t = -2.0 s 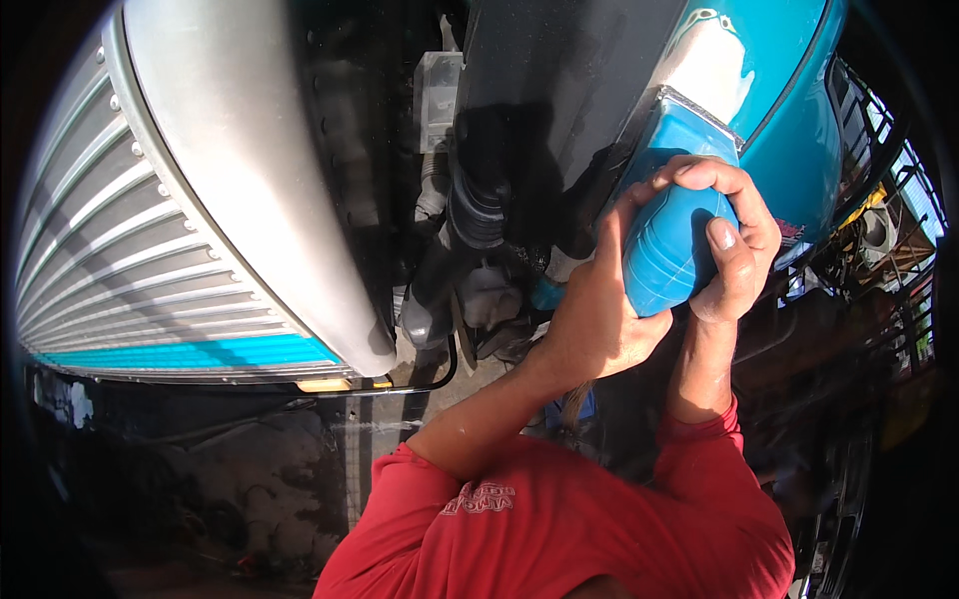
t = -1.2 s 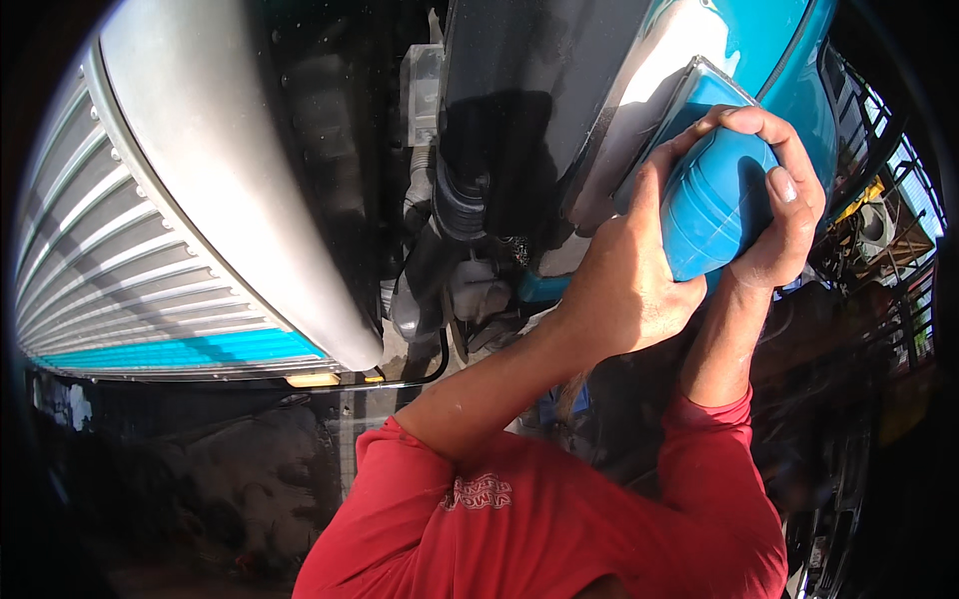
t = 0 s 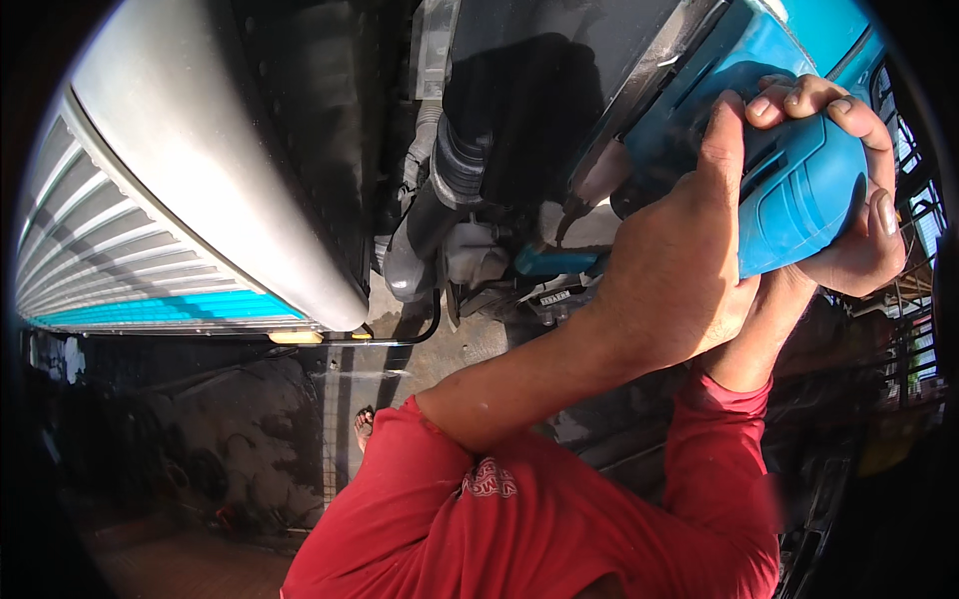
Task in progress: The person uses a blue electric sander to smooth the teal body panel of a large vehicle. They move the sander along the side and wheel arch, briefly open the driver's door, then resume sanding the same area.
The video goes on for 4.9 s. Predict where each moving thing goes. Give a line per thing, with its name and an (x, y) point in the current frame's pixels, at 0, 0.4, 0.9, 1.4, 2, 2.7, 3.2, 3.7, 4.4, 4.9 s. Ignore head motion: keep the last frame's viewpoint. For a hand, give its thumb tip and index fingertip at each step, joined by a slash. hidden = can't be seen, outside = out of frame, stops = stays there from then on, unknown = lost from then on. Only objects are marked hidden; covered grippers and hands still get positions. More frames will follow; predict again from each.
blue electric sander: (757, 162) (721, 196) (647, 231) (714, 201) (713, 203) (698, 254) (624, 256) (632, 275) (635, 284) (610, 268)
left hand: (759, 258)/(709, 98) (706, 280)/(662, 142) (636, 305)/(600, 200) (684, 281)/(652, 155) (675, 281)/(646, 166) (658, 268)/(650, 169) (545, 329)/(525, 272) (563, 350)/(527, 277) (582, 375)/(567, 315) (601, 336)/(564, 248)
right hand: (895, 232)/(845, 109) (836, 254)/(791, 155) (704, 293)/(657, 241) (819, 231)/(746, 159) (801, 232)/(735, 179) (776, 238)/(758, 175) (643, 337)/(623, 311) (642, 359)/(624, 326) (605, 406)/(630, 333) (602, 334)/(603, 283)

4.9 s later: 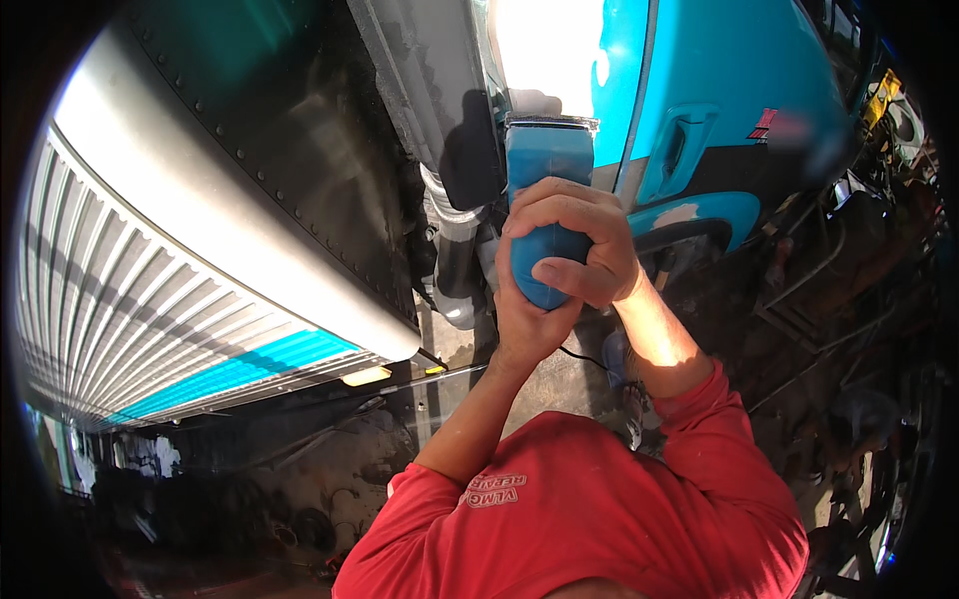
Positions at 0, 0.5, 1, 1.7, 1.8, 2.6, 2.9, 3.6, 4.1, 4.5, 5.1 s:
blue electric sander: (548, 222) (550, 190) (549, 191) (543, 215) (545, 203) (583, 134) (571, 183) (592, 147) (593, 125) (576, 112) (554, 120)
left hand: (584, 287)/(523, 223) (584, 255)/(526, 191) (576, 259)/(513, 184) (579, 265)/(509, 192) (578, 260)/(507, 187) (636, 204)/(545, 109) (611, 243)/(537, 172) (622, 214)/(555, 140) (620, 196)/(539, 119) (605, 198)/(524, 114) (591, 199)/(507, 102)
right hand: (536, 271)/(520, 230) (547, 211)/(523, 186) (543, 203)/(518, 178) (540, 228)/(510, 203) (541, 220)/(513, 194) (679, 110)/(594, 89) (600, 198)/(572, 184) (600, 145)/(581, 133) (612, 111)/(580, 99) (587, 96)/(559, 92) (560, 88)/(520, 89)

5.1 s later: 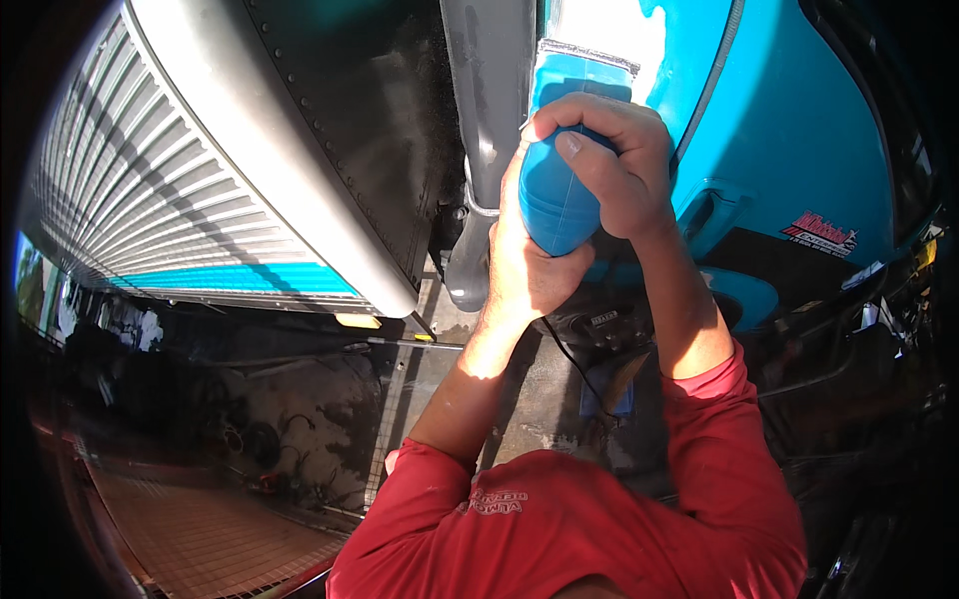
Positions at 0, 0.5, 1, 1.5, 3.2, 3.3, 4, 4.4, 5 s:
blue electric sander: (566, 162) (594, 109) (602, 132) (602, 133) (592, 144) (598, 138) (598, 180) (577, 219) (617, 121)
left hand: (585, 239)/(538, 131) (618, 195)/(576, 108) (614, 220)/(564, 122) (610, 221)/(563, 125) (609, 219)/(548, 115) (613, 214)/(549, 109) (620, 242)/(558, 148) (597, 274)/(552, 195) (641, 198)/(566, 94)
right hand: (568, 139)/(539, 129) (617, 64)/(570, 62) (618, 106)/(580, 106) (615, 95)/(579, 96) (613, 104)/(569, 108) (627, 89)/(578, 93) (641, 156)/(596, 147) (585, 218)/(563, 211) (690, 58)/(619, 49)

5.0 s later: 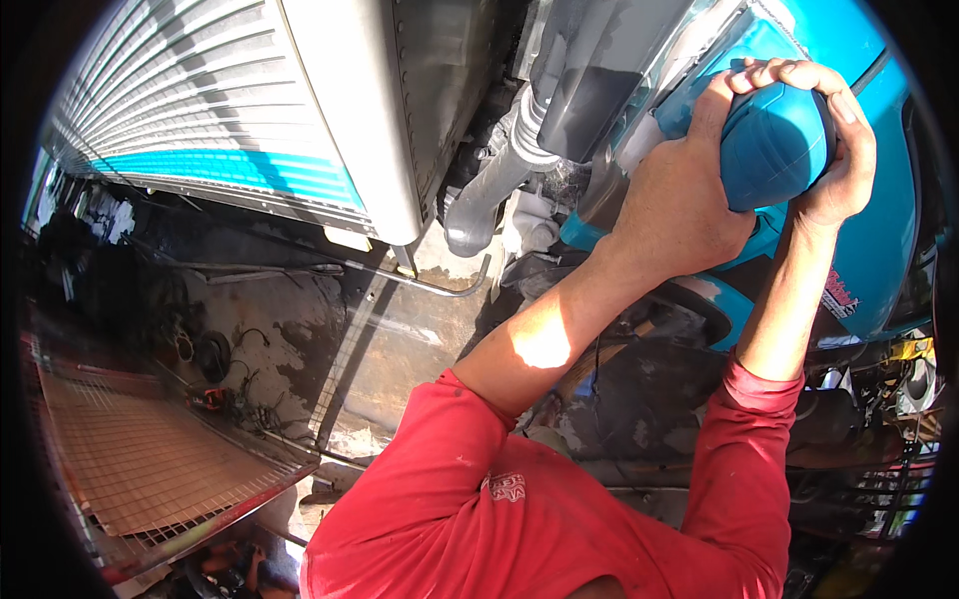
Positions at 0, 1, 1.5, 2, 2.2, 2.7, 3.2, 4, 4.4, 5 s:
blue electric sander: (754, 123) (660, 197) (771, 128) (742, 131) (725, 143) (674, 188) (706, 154) (746, 125) (728, 153) (657, 181)
left hand: (740, 200)/(712, 74) (643, 256)/(629, 163) (748, 204)/(738, 96) (726, 204)/(712, 76) (706, 215)/(688, 95) (653, 249)/(642, 160) (681, 225)/(667, 121) (719, 199)/(710, 71) (699, 228)/(689, 119) (640, 250)/(619, 163)
right hand: (842, 111)/(782, 66) (673, 196)/(653, 186) (831, 101)/(778, 72) (789, 93)/(752, 74) (759, 115)/(726, 104) (684, 186)/(664, 175) (736, 125)/(695, 119) (783, 92)/(746, 74) (766, 132)/(726, 120) (663, 178)/(645, 170)

